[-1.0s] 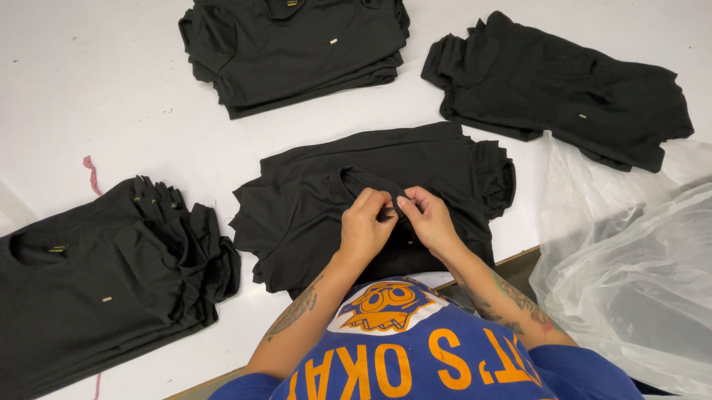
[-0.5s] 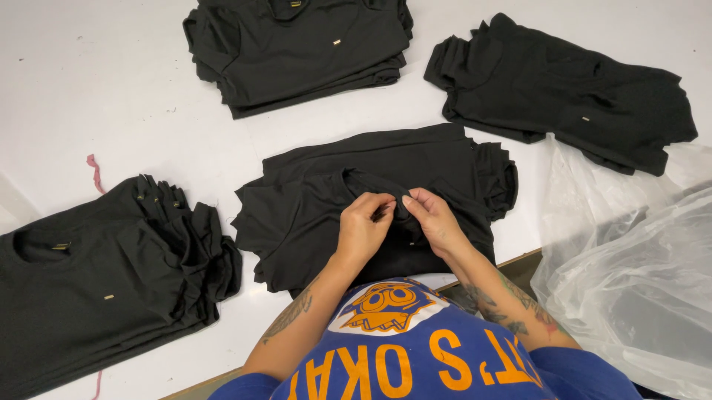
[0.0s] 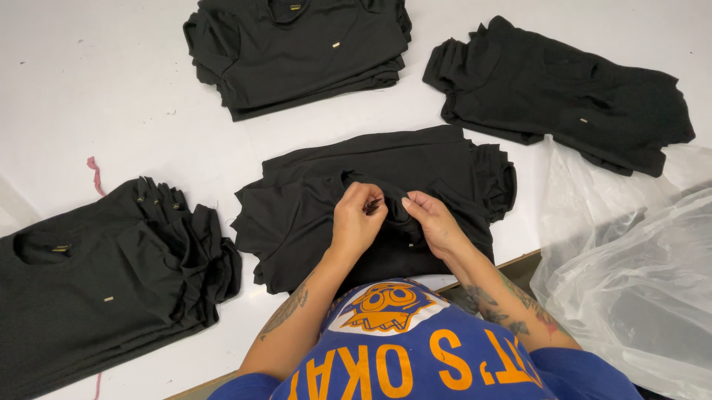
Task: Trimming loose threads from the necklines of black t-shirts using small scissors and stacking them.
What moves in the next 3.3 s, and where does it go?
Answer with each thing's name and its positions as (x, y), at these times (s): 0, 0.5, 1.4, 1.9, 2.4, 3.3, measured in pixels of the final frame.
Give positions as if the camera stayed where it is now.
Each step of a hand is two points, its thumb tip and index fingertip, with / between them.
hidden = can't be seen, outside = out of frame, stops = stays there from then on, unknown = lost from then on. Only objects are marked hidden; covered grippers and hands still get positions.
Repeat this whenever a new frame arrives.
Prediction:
small thread scissors: (373, 207) (388, 212) (390, 212) (380, 207) (393, 206) (393, 206)
left hand: (381, 203)/(382, 197) (390, 209)/(393, 206) stops

